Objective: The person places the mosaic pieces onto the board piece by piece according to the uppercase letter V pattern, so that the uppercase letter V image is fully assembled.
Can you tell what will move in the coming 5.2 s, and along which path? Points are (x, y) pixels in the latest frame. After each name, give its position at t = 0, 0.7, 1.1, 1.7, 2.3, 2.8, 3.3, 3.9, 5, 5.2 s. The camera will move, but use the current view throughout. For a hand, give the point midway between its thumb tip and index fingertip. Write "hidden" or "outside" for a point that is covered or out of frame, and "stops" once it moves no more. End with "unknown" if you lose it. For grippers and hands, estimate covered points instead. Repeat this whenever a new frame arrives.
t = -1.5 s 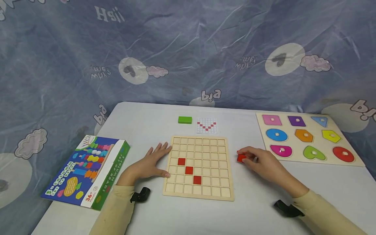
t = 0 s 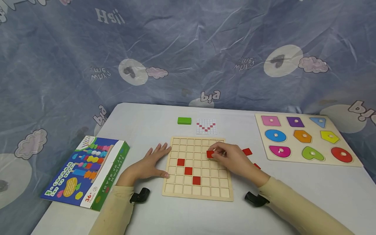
red square mosaic tile: (210, 154) (195, 154) (188, 153) (179, 152) (176, 154) stops
right hand: (215, 154) (200, 153) (192, 152) (184, 150) (180, 152) (179, 153) (178, 154) (178, 154) (192, 157) (197, 158)

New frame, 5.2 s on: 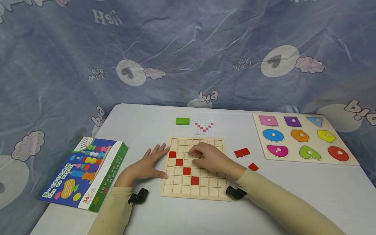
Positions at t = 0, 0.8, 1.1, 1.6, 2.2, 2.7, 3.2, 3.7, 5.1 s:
red square mosaic tile: (253, 167) hidden hidden (253, 167) (252, 166) (251, 167) (249, 167) (243, 166) (216, 168)
right hand: (195, 158) (222, 162) (234, 163) (252, 168) (254, 168) (253, 169) (251, 168) (247, 166) (222, 169)

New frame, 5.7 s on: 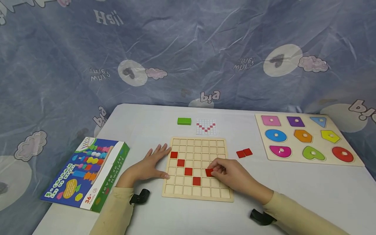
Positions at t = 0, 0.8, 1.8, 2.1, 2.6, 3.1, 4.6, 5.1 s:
right hand: (214, 172) (211, 174) (209, 174) (210, 173) (213, 172) (226, 168) (244, 159) (244, 161)

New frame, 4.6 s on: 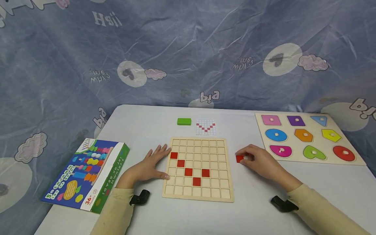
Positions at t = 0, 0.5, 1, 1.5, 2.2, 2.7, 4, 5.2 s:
red square mosaic tile: (240, 159) (240, 160) (240, 160) (237, 159) (231, 160) (224, 162) (214, 165) (213, 165)
right hand: (244, 159) (244, 161) (243, 161) (241, 160) (237, 160) (230, 162) (219, 165) (218, 166)

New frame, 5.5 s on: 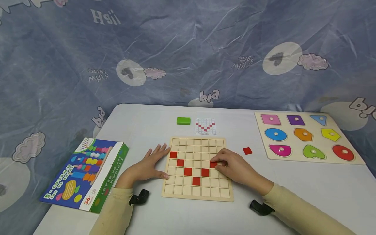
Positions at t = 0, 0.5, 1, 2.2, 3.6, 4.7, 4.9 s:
red square mosaic tile: (247, 151) (247, 151) (247, 151) (246, 153) (240, 158) (229, 157) (226, 157)
right hand: (218, 165) (219, 164) (230, 162) (249, 153) (243, 160) (234, 157) (231, 157)

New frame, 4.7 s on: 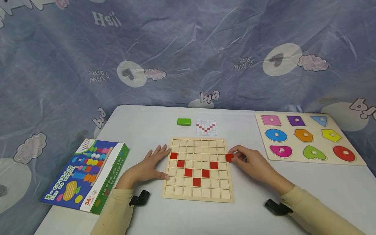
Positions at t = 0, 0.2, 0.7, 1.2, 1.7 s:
right hand: (234, 158) (232, 158) (229, 158) (228, 158) (226, 158)

